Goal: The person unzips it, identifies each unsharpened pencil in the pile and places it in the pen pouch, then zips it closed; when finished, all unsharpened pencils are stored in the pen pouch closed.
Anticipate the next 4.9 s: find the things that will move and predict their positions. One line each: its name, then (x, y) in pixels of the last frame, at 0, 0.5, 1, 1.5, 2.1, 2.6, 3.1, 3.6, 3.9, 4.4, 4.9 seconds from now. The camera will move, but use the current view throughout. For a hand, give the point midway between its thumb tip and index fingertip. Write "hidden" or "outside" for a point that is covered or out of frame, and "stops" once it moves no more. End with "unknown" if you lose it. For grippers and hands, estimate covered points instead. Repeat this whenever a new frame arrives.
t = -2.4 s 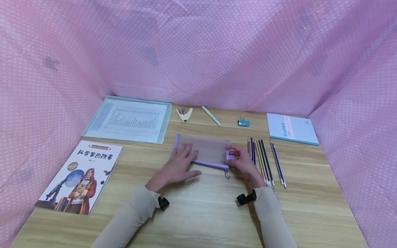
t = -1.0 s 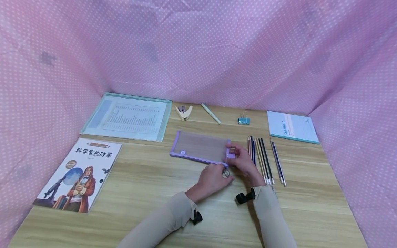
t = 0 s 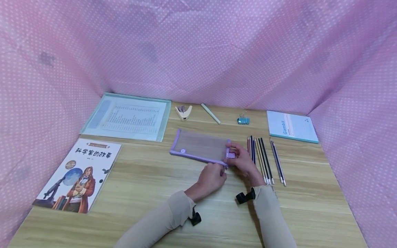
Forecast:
left hand: (222, 179) (219, 171) (217, 171) (216, 171) (204, 168) (195, 166) (191, 165) (186, 164) (182, 163) (173, 161) (171, 161)

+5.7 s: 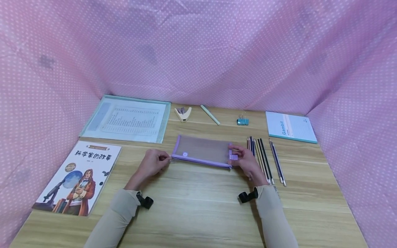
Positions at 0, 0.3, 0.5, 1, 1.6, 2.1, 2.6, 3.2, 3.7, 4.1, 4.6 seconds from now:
left hand: (168, 162) (164, 160) (164, 161) (165, 163) (165, 160) (175, 157) (183, 161) stops

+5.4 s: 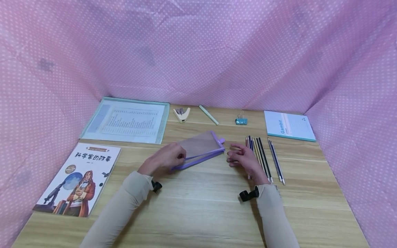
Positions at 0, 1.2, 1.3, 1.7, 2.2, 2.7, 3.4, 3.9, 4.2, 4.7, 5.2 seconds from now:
right hand: (230, 150) (244, 146) (247, 146) (271, 150) (281, 158) (271, 158) (267, 158) (266, 159) (266, 160) (268, 157) (263, 156)

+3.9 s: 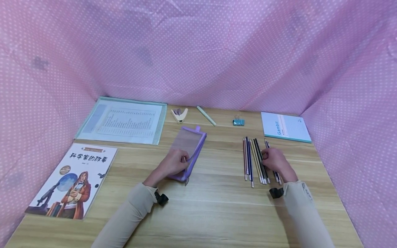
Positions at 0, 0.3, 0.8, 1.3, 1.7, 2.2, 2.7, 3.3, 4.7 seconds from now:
black unsharpened pencil: (262, 161) (264, 161) (266, 160) (260, 160) (255, 160) (248, 159) (233, 160) (214, 161) (198, 158)
right hand: (263, 160) (263, 160) (265, 158) (261, 157) (254, 157) (247, 156) (231, 157) (213, 157) (198, 153)

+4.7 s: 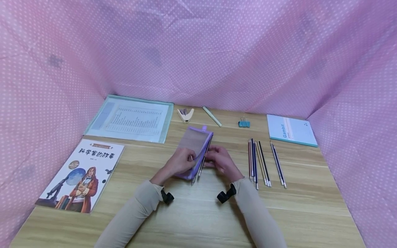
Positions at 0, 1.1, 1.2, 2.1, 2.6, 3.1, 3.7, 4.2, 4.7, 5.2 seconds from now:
black unsharpened pencil: (204, 158) (199, 157) (198, 157) (182, 143) stops
right hand: (203, 153) (200, 153) (200, 153) (217, 151) (245, 149) (262, 151) (270, 155) (267, 158) stops

